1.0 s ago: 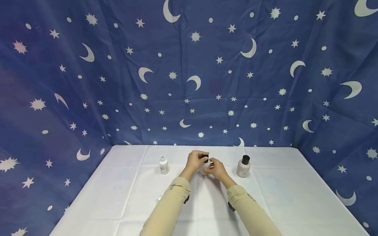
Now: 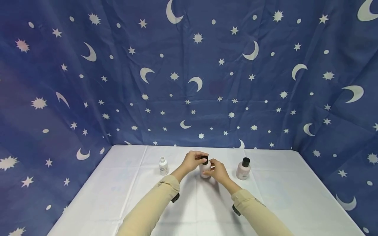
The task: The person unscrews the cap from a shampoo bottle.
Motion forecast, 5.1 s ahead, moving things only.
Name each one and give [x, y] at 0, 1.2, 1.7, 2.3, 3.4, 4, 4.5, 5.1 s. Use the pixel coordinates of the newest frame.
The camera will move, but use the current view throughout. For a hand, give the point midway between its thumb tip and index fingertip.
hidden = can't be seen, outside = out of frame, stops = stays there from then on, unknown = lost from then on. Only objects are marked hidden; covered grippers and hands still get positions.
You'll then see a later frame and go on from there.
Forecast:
pale pink shampoo bottle: [205, 169] [204, 180] [205, 183] [203, 184] [204, 170] [208, 168] [207, 171] [204, 173]
black screw cap: [204, 160] [203, 170] [204, 170] [203, 166] [200, 154] [205, 152] [204, 156] [201, 158]
left hand: [206, 157] [204, 169] [204, 169] [208, 163] [203, 152] [204, 145] [205, 153] [203, 157]
right hand: [204, 168] [203, 178] [205, 180] [203, 178] [202, 166] [207, 165] [206, 168] [204, 170]

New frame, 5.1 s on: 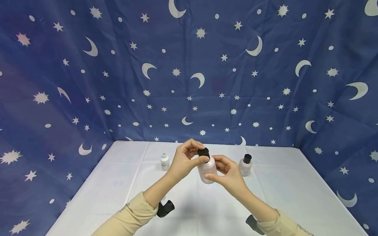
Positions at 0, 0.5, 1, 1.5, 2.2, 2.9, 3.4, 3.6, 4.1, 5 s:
pale pink shampoo bottle: [207, 170] [206, 173] [205, 178] [206, 177] [205, 173] [205, 170] [205, 171] [205, 171] [205, 170] [203, 169]
black screw cap: [204, 154] [201, 157] [201, 163] [202, 163] [201, 156] [200, 155] [201, 157] [202, 157] [201, 155] [199, 153]
left hand: [206, 154] [206, 154] [201, 155] [204, 159] [206, 155] [198, 147] [202, 153] [201, 155] [202, 153] [195, 143]
right hand: [206, 166] [204, 169] [203, 174] [204, 173] [203, 169] [203, 167] stops

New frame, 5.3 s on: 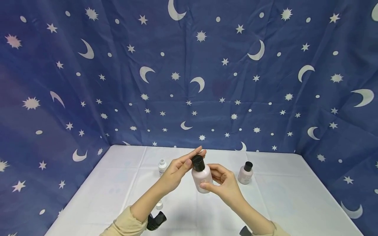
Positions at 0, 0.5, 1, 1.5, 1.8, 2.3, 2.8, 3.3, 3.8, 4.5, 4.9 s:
left hand: [197, 153] [201, 159] [202, 163] [202, 162] [196, 157] [198, 161] [196, 165] [201, 160] [202, 155] [203, 157] [200, 151]

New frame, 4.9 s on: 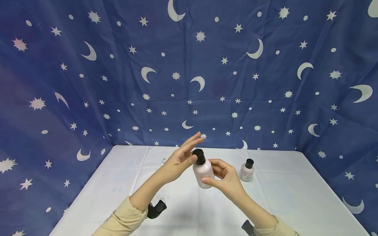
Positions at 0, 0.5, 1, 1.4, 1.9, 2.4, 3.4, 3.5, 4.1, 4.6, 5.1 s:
pale pink shampoo bottle: [204, 174] [204, 174] [204, 174] [203, 176] [202, 177] [203, 173] [209, 168] stops
black screw cap: [199, 157] [200, 158] [199, 157] [197, 157] [194, 157] [190, 156] [189, 166] [189, 167] [194, 180] [201, 194] [208, 198]
left hand: [201, 148] [201, 153] [203, 154] [202, 156] [197, 155] [194, 154] [192, 167] [192, 169] [196, 181] [203, 195] [209, 199]

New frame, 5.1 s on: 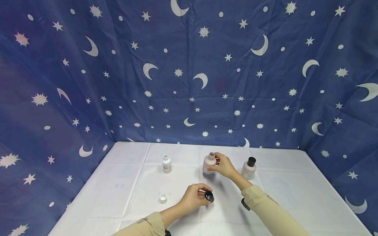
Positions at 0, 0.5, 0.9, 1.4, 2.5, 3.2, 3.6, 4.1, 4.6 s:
left hand: [211, 197] [213, 200] [213, 199] [212, 201] [209, 202] [209, 203] [204, 202] [204, 188] [210, 182]
right hand: [208, 162] [206, 164] [205, 166] [206, 166] [206, 167] [208, 167] [210, 168] [216, 174] [224, 180]

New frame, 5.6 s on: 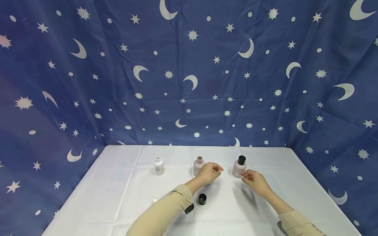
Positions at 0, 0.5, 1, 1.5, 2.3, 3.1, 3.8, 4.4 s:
pale pink shampoo bottle with black cap: [239, 168] [239, 168] [239, 168] [241, 168] [240, 170] [237, 172] [229, 173] [219, 174]
left hand: [220, 172] [226, 162] [231, 157] [238, 158] [239, 160] [237, 162] [229, 163] [218, 163]
right hand: [241, 178] [249, 177] [248, 171] [239, 169] [238, 169] [235, 169] [228, 171] [218, 171]

